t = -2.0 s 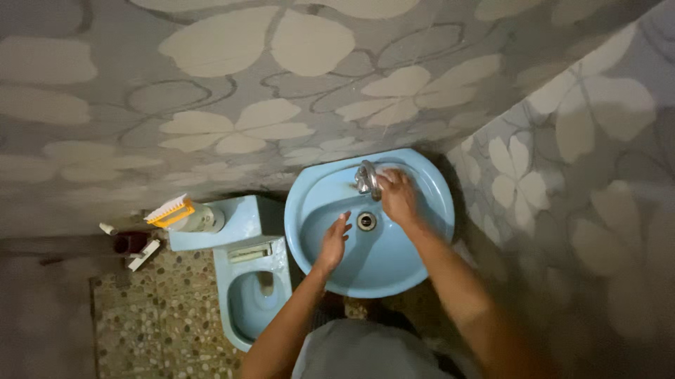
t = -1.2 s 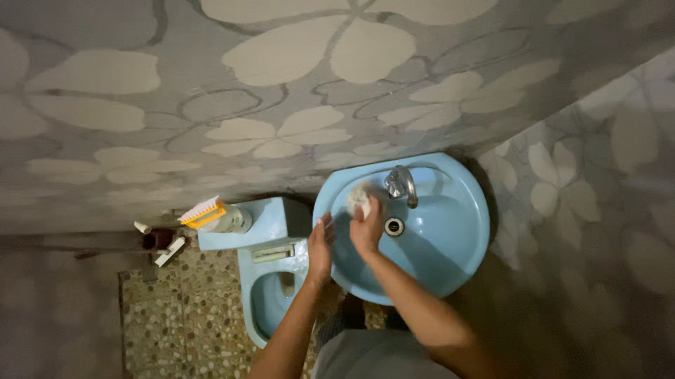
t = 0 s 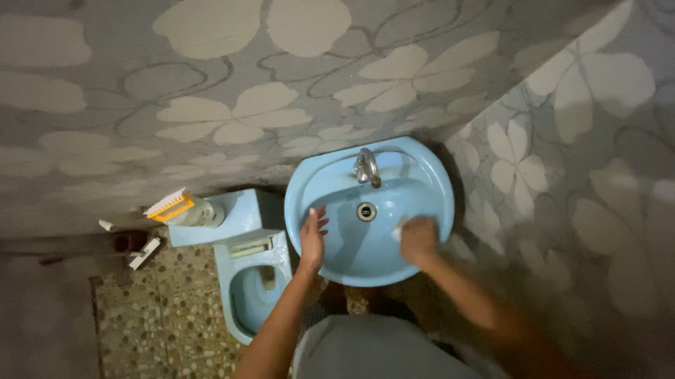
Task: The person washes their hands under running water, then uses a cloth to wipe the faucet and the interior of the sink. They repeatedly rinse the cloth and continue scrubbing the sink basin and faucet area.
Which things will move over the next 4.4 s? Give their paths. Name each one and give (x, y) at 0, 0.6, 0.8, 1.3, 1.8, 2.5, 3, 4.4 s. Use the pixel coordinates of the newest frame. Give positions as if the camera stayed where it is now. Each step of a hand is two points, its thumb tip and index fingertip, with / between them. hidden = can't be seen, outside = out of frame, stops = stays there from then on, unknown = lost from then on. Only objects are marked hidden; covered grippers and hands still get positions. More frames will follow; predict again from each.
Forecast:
white cleaning cloth: (403, 230) (399, 197) (369, 209) (395, 195) (339, 254) (323, 210) (398, 239) (370, 213)
left hand: (312, 212)/(323, 207) (313, 214)/(328, 210) (312, 217)/(330, 214) (300, 218)/(318, 216) (298, 214)/(317, 213) (293, 213)/(313, 210) (334, 221)/(337, 210) (376, 229)/(372, 225)
right hand: (403, 237)/(404, 229) (404, 207)/(403, 193) (374, 219)/(379, 207) (389, 202)/(400, 191) (343, 260)/(332, 252) (313, 220)/(312, 211) (406, 243)/(392, 234) (374, 216)/(370, 207)

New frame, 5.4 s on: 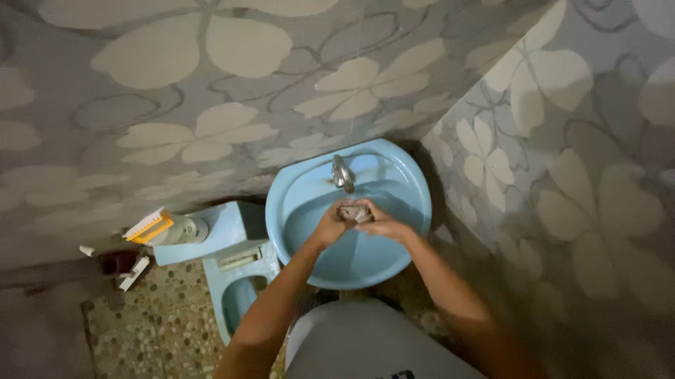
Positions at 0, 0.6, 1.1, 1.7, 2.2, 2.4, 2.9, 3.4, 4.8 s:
white cleaning cloth: (355, 214) (359, 218) (357, 245) (311, 191) (289, 205) (302, 170) (296, 227) (286, 208) (304, 174)
left hand: (356, 224)/(355, 206) (354, 223)/(354, 217) (359, 251)/(360, 232) (298, 228)/(294, 234) (279, 218)/(283, 211) (271, 220)/(278, 216) (271, 217)/(272, 211) (261, 216)/(268, 208) (263, 223)/(273, 215)
right hand: (359, 229)/(358, 208) (372, 210)/(369, 205) (371, 238)/(373, 206) (315, 201)/(308, 184) (308, 220)/(298, 217) (312, 188)/(300, 174) (306, 229)/(296, 222) (299, 232)/(286, 221) (310, 193)/(303, 166)

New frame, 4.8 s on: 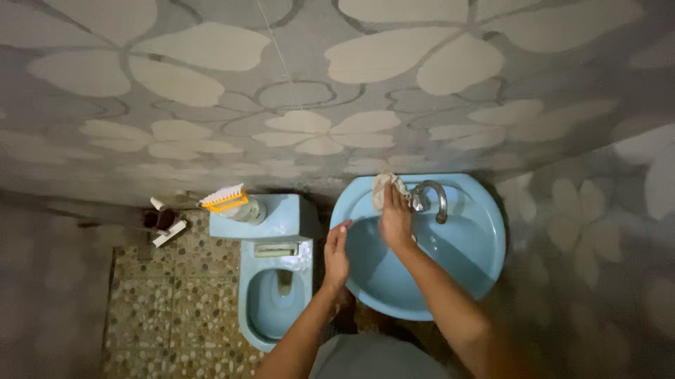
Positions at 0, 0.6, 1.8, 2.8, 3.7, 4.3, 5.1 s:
white cleaning cloth: (387, 189) (387, 185) (333, 265) (440, 299) (482, 292) (468, 283) (463, 190)
left hand: (341, 229)/(349, 223) (342, 225)/(350, 219) (301, 239)/(316, 229) (305, 266)/(326, 256) (386, 254)/(399, 250) (414, 253)/(426, 252) (441, 253)/(453, 255)
right hand: (387, 210)/(389, 182) (388, 200)/(389, 178) (343, 275)/(337, 254) (437, 310)/(427, 296) (463, 309)/(457, 298) (454, 303)/(448, 294) (450, 202)/(444, 188)

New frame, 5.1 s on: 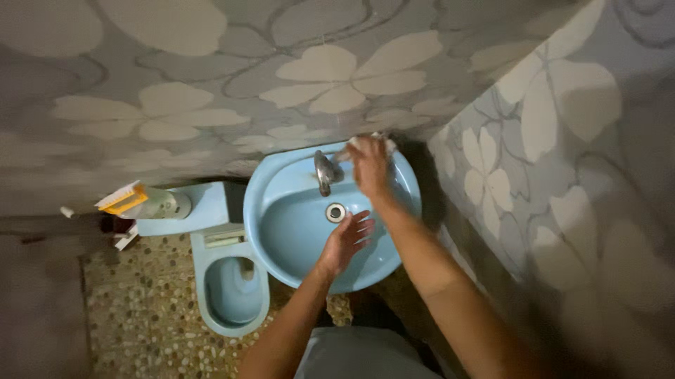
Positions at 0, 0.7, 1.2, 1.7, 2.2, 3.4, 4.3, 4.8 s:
white cleaning cloth: (369, 146) (356, 156) (331, 143) (396, 132) (361, 138) (291, 194) (327, 133) (304, 150)
left hand: (347, 215)/(368, 215) (317, 194)/(335, 193) (314, 201)/(329, 200) (297, 203)/(312, 200) (297, 198)/(313, 195) (273, 189)/(292, 185) (251, 181)/(275, 180) (252, 183)/(272, 179)
right hand: (357, 160)/(349, 147) (347, 172)/(337, 163) (332, 155)/(332, 148) (392, 140)/(389, 130) (367, 137)/(384, 123) (298, 204)/(303, 184) (305, 139)/(334, 136) (296, 160)/(306, 145)

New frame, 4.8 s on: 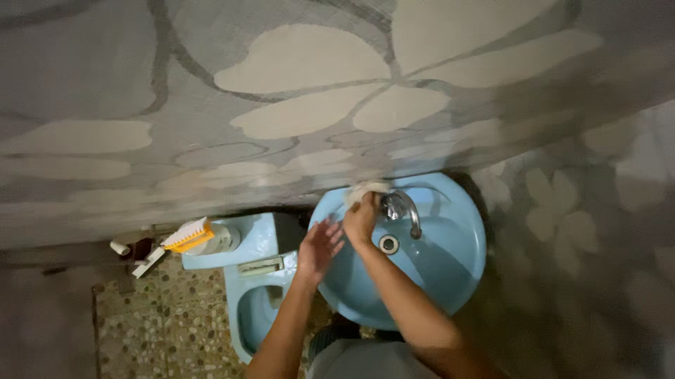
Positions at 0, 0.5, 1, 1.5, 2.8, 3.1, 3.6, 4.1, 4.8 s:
white cleaning cloth: (366, 193) (351, 229) (358, 235) (413, 215) (326, 266) (352, 318) (311, 259) (428, 312) (409, 324)
left hand: (315, 225)/(330, 220) (308, 231)/(321, 225) (315, 238)/(326, 237) (324, 241)/(335, 237) (302, 243)/(321, 251) (277, 261)/(288, 255) (285, 286)/(294, 274) (317, 291)/(325, 282) (347, 282)/(348, 272)
right hand: (358, 202)/(368, 188) (348, 247)/(339, 230) (367, 253)/(353, 239) (399, 225)/(415, 206) (329, 287)/(320, 276) (374, 325)/(357, 322) (320, 278)/(311, 264) (438, 313)/(424, 306) (413, 339)/(400, 339)

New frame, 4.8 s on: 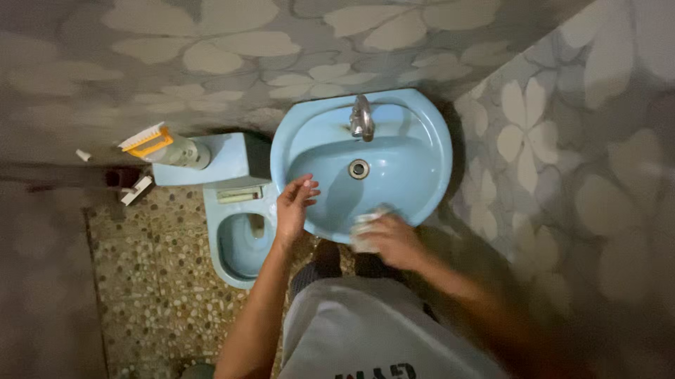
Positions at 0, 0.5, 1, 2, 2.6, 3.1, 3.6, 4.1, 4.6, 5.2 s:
white cleaning cloth: (369, 228) (446, 194) (421, 218) (453, 139) (370, 230) (275, 110) (269, 167) (288, 140) (316, 146) (323, 171)
left hand: (307, 184)/(311, 178) (317, 183)/(322, 178) (337, 172)/(341, 167) (331, 184)/(337, 178) (290, 189)/(301, 184) (211, 199)/(222, 189) (225, 190)/(238, 182) (254, 195)/(268, 188) (263, 189)/(277, 181) (267, 174)/(279, 168)
right hand: (372, 242)/(359, 241) (442, 203)/(454, 192) (403, 221)/(416, 213) (445, 156)/(444, 140) (365, 229)/(378, 224) (285, 131)/(279, 113) (272, 194)/(263, 166) (291, 156)/(277, 147) (313, 140)/(314, 135) (317, 183)/(309, 171)

